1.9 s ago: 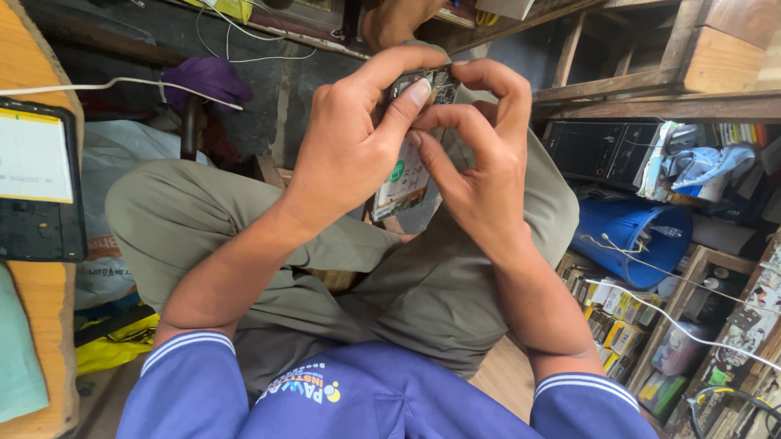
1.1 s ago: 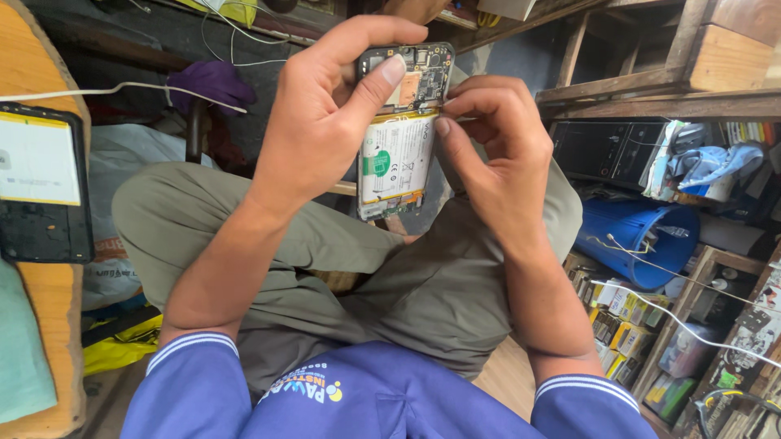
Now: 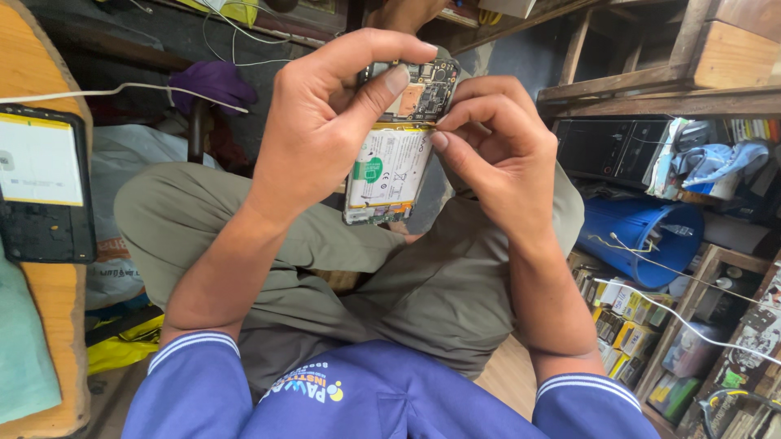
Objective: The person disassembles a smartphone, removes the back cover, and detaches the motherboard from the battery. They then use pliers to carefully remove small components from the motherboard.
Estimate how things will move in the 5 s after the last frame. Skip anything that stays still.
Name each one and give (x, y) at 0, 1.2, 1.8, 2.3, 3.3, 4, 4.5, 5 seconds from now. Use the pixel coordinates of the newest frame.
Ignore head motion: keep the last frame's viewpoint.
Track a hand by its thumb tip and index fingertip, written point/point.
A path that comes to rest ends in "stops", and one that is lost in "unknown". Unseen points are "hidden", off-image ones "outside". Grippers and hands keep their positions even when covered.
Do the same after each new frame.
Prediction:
opened smartphone body with green-stickered battery: (397, 141) (434, 104) (427, 110) (433, 108) (426, 113) (415, 123) (399, 133) (398, 140)
phone motherboard: (415, 91) (451, 51) (439, 61) (448, 56) (443, 62) (426, 70) (395, 83) (388, 81)
left hand: (406, 78)/(422, 60) (393, 80)/(386, 69) (391, 90)/(374, 78) (386, 82)/(373, 61) (417, 86)/(402, 77) (419, 92)/(396, 69) (390, 73)/(371, 49) (393, 91)/(382, 42)
right hand: (440, 142)/(449, 126) (450, 128)/(482, 79) (446, 133)/(474, 83) (457, 130)/(481, 81) (447, 133)/(473, 84) (428, 134)/(446, 90) (422, 141)/(433, 95) (418, 142)/(448, 99)

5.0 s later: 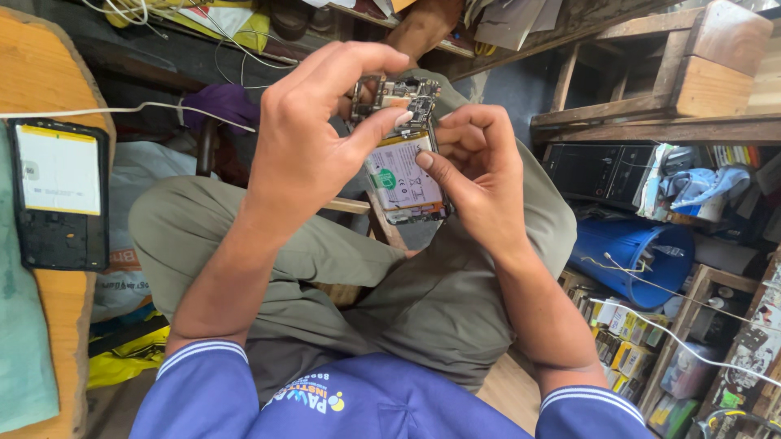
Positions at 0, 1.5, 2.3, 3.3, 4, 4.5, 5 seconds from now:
opened smartphone body with green-stickered battery: (403, 156) (442, 152) (426, 177) (410, 150) hidden hidden hidden
phone motherboard: (397, 102) (456, 130) (436, 130) (402, 86) outside outside (261, 56)
left hand: (401, 111)/(393, 68) (457, 144)/(450, 124) (434, 134)/(426, 123) (400, 85)/(409, 76) outside outside outside/(323, 19)
right hand: (421, 159)/(449, 120) (474, 121)/(483, 114) (462, 136)/(476, 127) (426, 171)/(417, 131) unknown

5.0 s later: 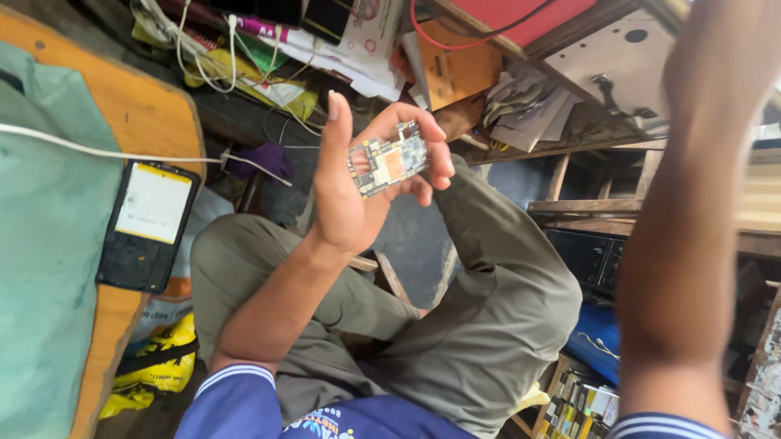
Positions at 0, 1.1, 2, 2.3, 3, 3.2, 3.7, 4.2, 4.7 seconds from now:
phone motherboard: (388, 160) (397, 186) (411, 200) (389, 194) (385, 196) stops
blue-handled cutting pliers: hidden (460, 221) (467, 207) (442, 213) (426, 223) (426, 223) (424, 224) stops
left hand: (327, 99)/(431, 139) (369, 149)/(424, 158) (382, 154)/(422, 152) (335, 143)/(381, 175) (350, 168)/(390, 157) (347, 167)/(388, 160) (358, 177)/(398, 167) (367, 166)/(405, 172) (364, 152)/(399, 163)

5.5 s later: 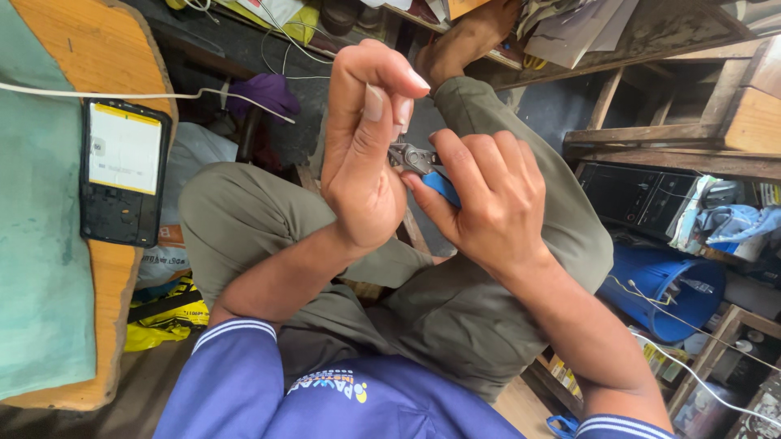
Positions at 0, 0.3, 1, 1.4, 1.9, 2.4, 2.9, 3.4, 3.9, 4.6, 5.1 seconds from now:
left hand: (370, 92)/(411, 100) (374, 74)/(406, 90) (377, 61)/(413, 78) (368, 69)/(407, 81) (375, 81)/(410, 95) (358, 58)/(387, 74) (368, 68)/(405, 81) (369, 65)/(407, 82) (390, 60)/(422, 79) (387, 53)/(414, 64) (367, 68)/(411, 79)
right hand: (408, 177)/(436, 138) (408, 181)/(436, 146) (417, 186)/(434, 150) (408, 185)/(434, 138) (409, 176)/(439, 140) (416, 180)/(431, 148) (408, 180)/(440, 131) (407, 177)/(440, 125) (413, 167)/(441, 129) (427, 177)/(420, 166) (409, 185)/(439, 134)

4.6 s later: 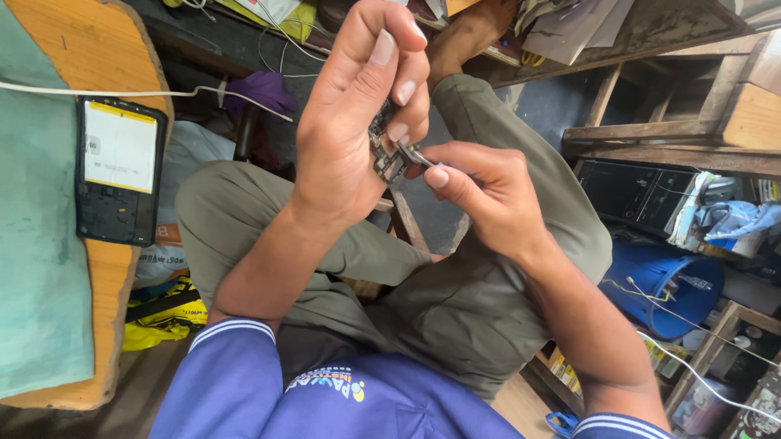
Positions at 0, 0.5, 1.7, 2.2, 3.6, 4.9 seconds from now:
phone motherboard: (386, 146) (386, 143) (390, 148) (400, 160) stops
left hand: (381, 47)/(409, 59) (360, 62)/(406, 74) (366, 67)/(409, 78) (405, 71)/(439, 85) (391, 56)/(414, 71) (398, 61)/(432, 74)
right hand: (424, 174)/(416, 163) (405, 182)/(435, 131) (407, 178)/(437, 129) (413, 173)/(441, 128) (414, 176)/(432, 144) (410, 175)/(445, 121)

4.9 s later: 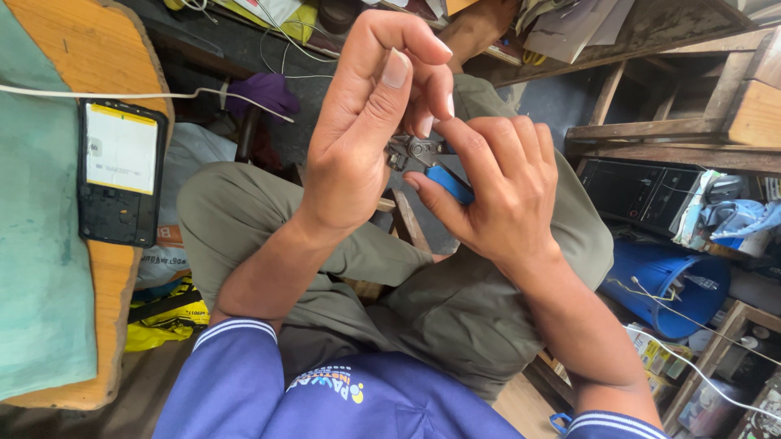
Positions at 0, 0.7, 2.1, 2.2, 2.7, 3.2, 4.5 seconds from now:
phone motherboard: (395, 155) (398, 159) (399, 151) (399, 152) (393, 149) (391, 143) (400, 131)
blue-handled cutting pliers: (438, 166) (441, 166) (438, 165) (437, 165) (423, 156) (432, 160) (417, 174)
left hand: (394, 61)/(429, 73) (408, 68)/(439, 84) (400, 52)/(419, 65) (401, 51)/(417, 64) (393, 49)/(405, 62) (375, 55)/(404, 60) (376, 69)/(379, 68)
right hand: (408, 176)/(443, 121) (413, 176)/(443, 122) (412, 172)/(435, 140) (413, 172)/(432, 143) (418, 167)/(418, 156) (415, 172)/(423, 147) (440, 160)/(407, 190)

